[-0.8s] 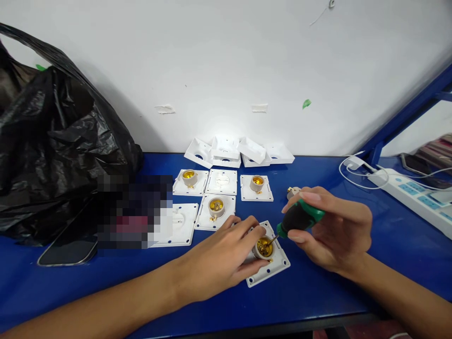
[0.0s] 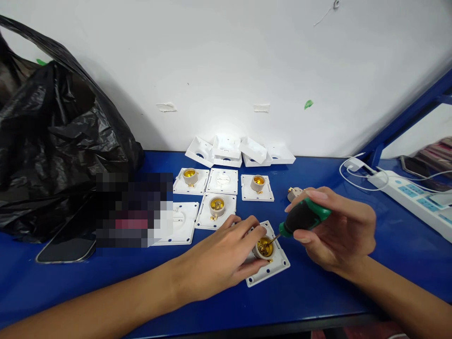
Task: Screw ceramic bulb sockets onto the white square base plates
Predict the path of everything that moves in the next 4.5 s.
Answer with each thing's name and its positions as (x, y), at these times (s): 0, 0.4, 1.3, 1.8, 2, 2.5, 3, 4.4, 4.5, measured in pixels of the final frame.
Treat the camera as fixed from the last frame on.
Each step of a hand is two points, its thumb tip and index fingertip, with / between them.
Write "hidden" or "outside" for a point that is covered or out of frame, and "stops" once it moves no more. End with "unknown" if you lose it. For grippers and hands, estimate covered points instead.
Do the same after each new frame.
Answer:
green and black screwdriver: (301, 218) (295, 227) (297, 208) (296, 233) (294, 225) (294, 226) (291, 219) (290, 229) (295, 233)
right hand: (288, 229)/(317, 196) (287, 247)/(302, 205) (282, 226)/(319, 192) (288, 254)/(306, 212) (298, 241)/(310, 209) (288, 241)/(305, 209) (290, 235)/(312, 205) (294, 246)/(293, 212) (287, 250)/(301, 213)

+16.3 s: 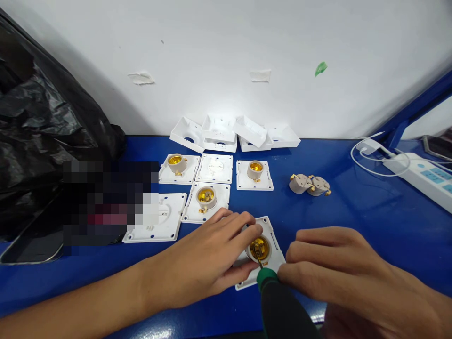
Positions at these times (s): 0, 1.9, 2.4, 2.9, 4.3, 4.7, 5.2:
green and black screwdriver: (280, 305) hidden hidden hidden (266, 302) (265, 301) (262, 300)
left hand: (257, 263)/(265, 241) (251, 259)/(265, 244) (250, 261)/(267, 241) (250, 261)/(258, 248) (251, 261)/(268, 241) (250, 260)/(266, 243) (250, 259)/(260, 247)

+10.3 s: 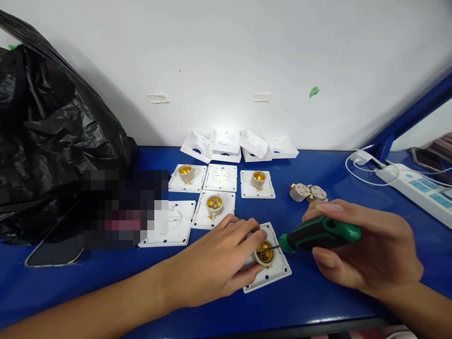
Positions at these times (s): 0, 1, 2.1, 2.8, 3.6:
green and black screwdriver: (314, 234) (309, 232) (288, 234) (296, 254) (287, 215)
right hand: (303, 243)/(311, 211) (301, 245)/(317, 206) (291, 247)/(289, 222) (289, 270)/(299, 227) (278, 231)/(302, 198)

